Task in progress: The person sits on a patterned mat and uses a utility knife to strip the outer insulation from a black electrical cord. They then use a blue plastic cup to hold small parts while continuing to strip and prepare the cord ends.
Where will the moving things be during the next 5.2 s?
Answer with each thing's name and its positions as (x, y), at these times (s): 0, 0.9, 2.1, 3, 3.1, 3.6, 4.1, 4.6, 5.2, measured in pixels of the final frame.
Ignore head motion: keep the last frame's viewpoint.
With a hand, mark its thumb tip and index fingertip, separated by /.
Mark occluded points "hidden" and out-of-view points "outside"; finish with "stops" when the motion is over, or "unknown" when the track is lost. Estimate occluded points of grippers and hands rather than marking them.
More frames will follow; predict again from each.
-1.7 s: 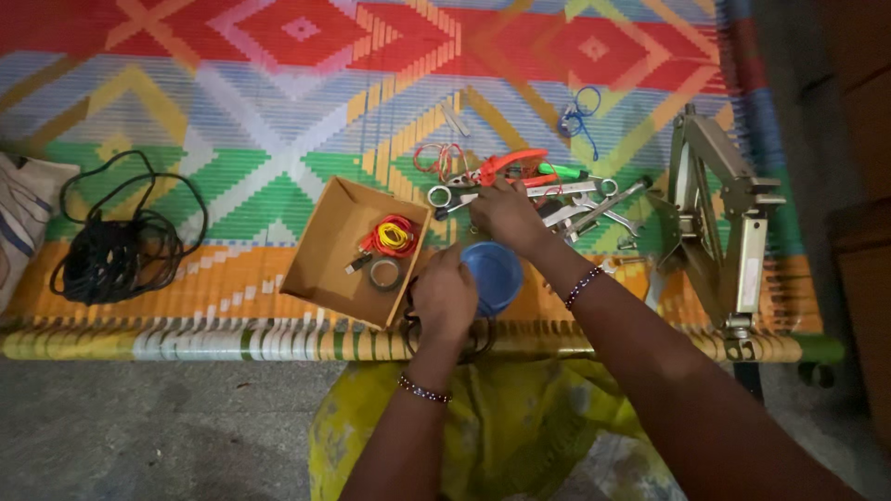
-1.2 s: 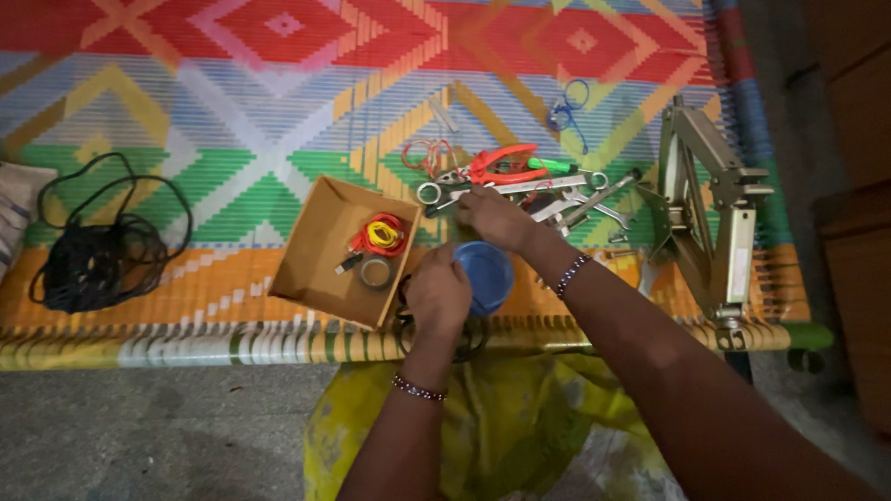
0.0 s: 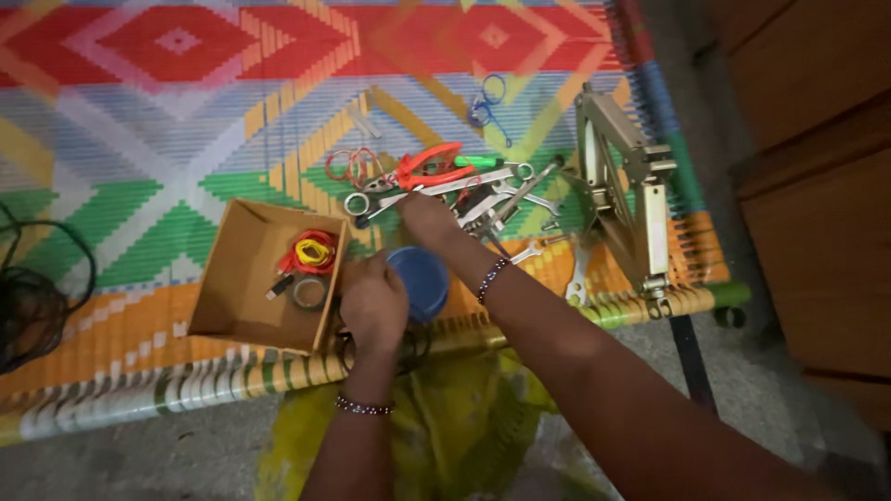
steel bolt with nut: hidden hidden (475, 281) (462, 277) (464, 277) (462, 274) (451, 274) (451, 273) (463, 276)
left hand: (390, 267)/(386, 254) (401, 266)/(394, 248) (467, 293)/(471, 263) (458, 282)/(453, 276) (460, 284)/(455, 275) (457, 282)/(453, 279) (447, 280)/(444, 269) (450, 275)/(447, 268) (453, 280)/(452, 259)
right hand: (410, 216)/(407, 212) (542, 224)/(542, 218) (476, 270)/(471, 270) (473, 267)/(469, 252) (475, 257)/(470, 247) (475, 248)/(468, 262) (462, 265)/(451, 259) (460, 271)/(450, 264) (465, 256)/(450, 263)

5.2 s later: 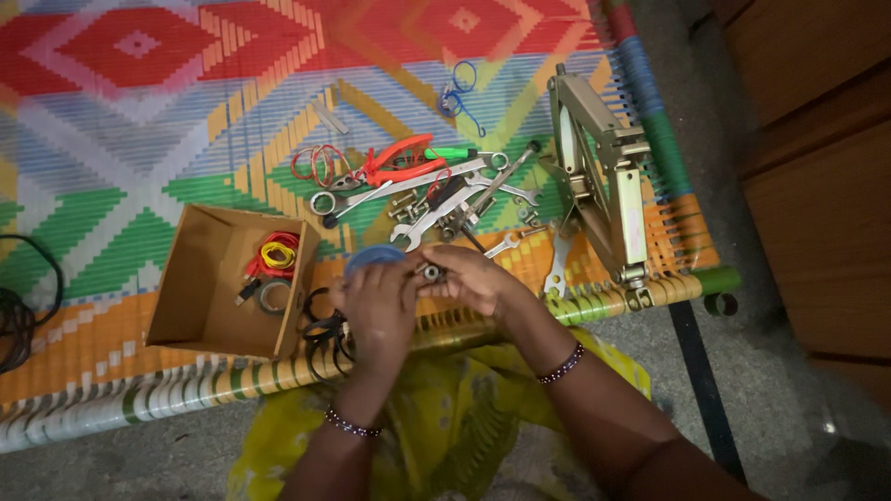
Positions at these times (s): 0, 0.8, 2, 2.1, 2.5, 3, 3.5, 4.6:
long offset ring spanner: (500, 180) (500, 180) (428, 197) (426, 199) (432, 212) stops
steel bolt with nut: hidden hidden hidden hidden hidden hidden (427, 250) (408, 275)
left hand: (415, 279)/(413, 258) (379, 265)/(377, 256) (366, 263)/(367, 251) (367, 263)/(365, 250) (375, 265)/(372, 255) (379, 267)/(376, 256) (418, 277)/(411, 247) (413, 285)/(401, 272)
right hand: (430, 253)/(417, 260) (523, 220)/(527, 209) (425, 270)/(420, 256) (422, 274)/(416, 260) (434, 251)/(430, 235) (447, 236)/(444, 221) (436, 259)/(432, 242) (415, 272)/(406, 268)

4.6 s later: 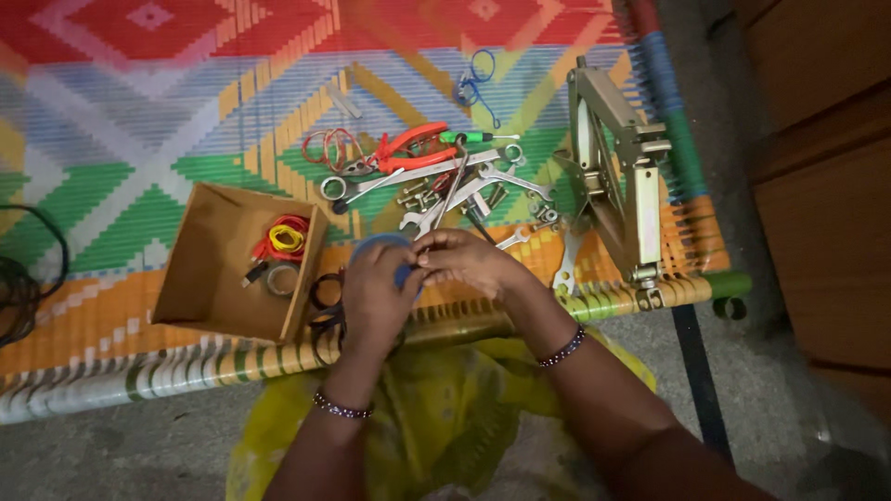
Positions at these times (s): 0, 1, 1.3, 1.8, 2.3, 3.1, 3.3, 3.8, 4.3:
small white block: (479, 203) (479, 203) (479, 203) (479, 203) (479, 203) (479, 203) (479, 203) (444, 220) (445, 222)
short metal bolt: (497, 196) (497, 196) (497, 196) (489, 191) (481, 186) (523, 193) hidden hidden hidden
left hand: (421, 271)/(410, 256) (407, 258)/(405, 243) stops
right hand: (423, 257)/(414, 253) (537, 203)/(531, 194) (553, 202)/(552, 195) (477, 213)/(463, 199) (489, 185)/(486, 176) (527, 205)/(516, 189) (508, 202)/(493, 192) (466, 225)/(462, 203) (505, 206)/(503, 200)

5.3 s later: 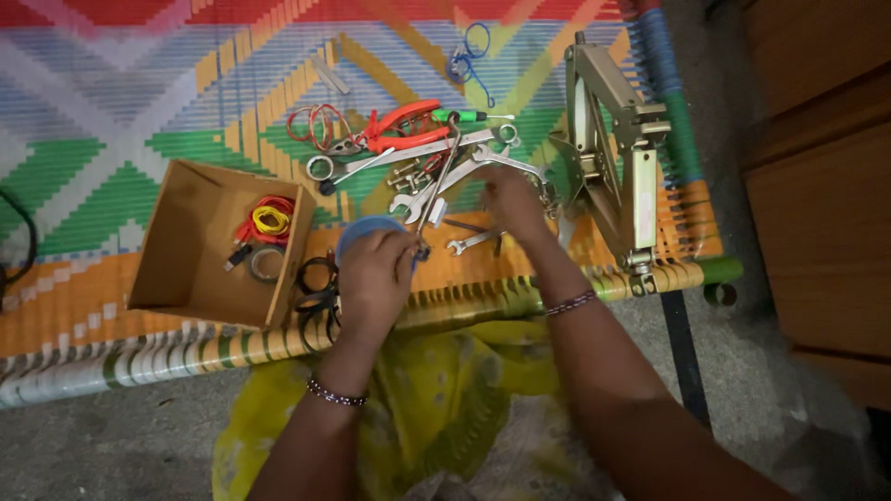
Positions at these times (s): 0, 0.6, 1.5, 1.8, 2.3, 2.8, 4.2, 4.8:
steel bolt with nut: hidden hidden hidden hidden (448, 218) (433, 243) (425, 244) (425, 251)
left hand: (410, 251)/(414, 239) (406, 245)/(407, 235) (383, 239)/(382, 230) (383, 245)/(380, 232) (415, 248)/(417, 227) (419, 253)/(429, 235) (420, 250)/(421, 231) (427, 263)/(425, 247)
right hand: (487, 193)/(481, 177) (518, 198)/(514, 198) (492, 198)/(478, 183) (428, 198)/(409, 173) (451, 212)/(453, 207) (444, 241)/(442, 231) (430, 240)/(422, 233) (433, 251)/(423, 244)

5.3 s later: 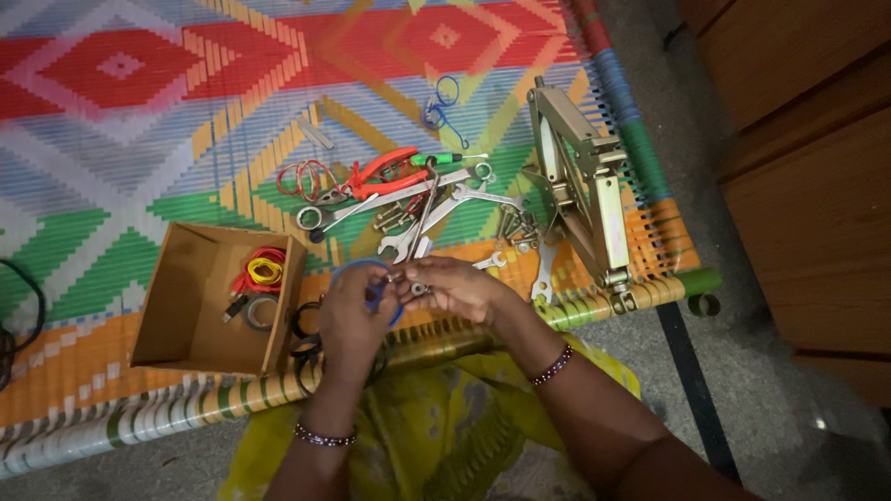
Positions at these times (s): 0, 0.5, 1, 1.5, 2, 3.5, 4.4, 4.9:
left hand: (391, 288)/(380, 272) (378, 279)/(378, 267) (365, 271)/(364, 262) (364, 276)/(364, 264) (364, 276)/(365, 262) (365, 273)/(364, 265) (364, 277)/(365, 267) (370, 270)/(369, 262)
right hand: (412, 272)/(397, 273) (499, 230)/(494, 219) (512, 212)/(507, 198) (498, 180)/(502, 174) (529, 201)/(538, 204) (543, 203)/(539, 196) (550, 230)/(550, 214) (516, 243)/(545, 207)

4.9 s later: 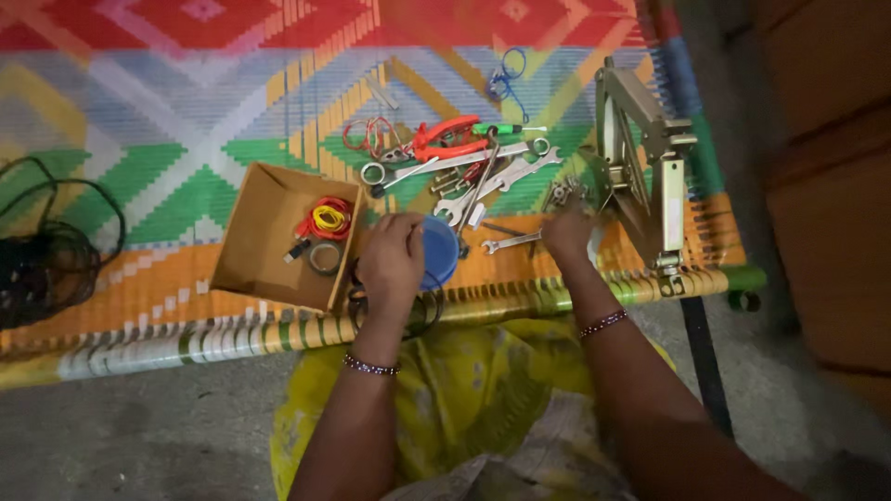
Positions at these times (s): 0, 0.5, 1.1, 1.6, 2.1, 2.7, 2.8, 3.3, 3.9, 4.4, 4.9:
left hand: (418, 227)/(417, 219) (415, 229)/(414, 217) (414, 232)/(413, 220) (446, 244)/(448, 226) (476, 260)/(470, 243) (462, 253)/(454, 255) (461, 252)/(455, 257) (469, 251)/(463, 243) (448, 248)/(450, 240) (449, 241)/(445, 228) (468, 249)/(454, 232)
right hand: (546, 224)/(579, 191) (450, 201)/(445, 191) (454, 195)/(450, 185) (484, 239)/(478, 238) (492, 239)/(486, 232) (479, 248)/(478, 238) (478, 248)/(478, 236) (480, 245)/(478, 234) (470, 228)/(460, 232) (464, 247)/(465, 237) (469, 239)/(467, 230)

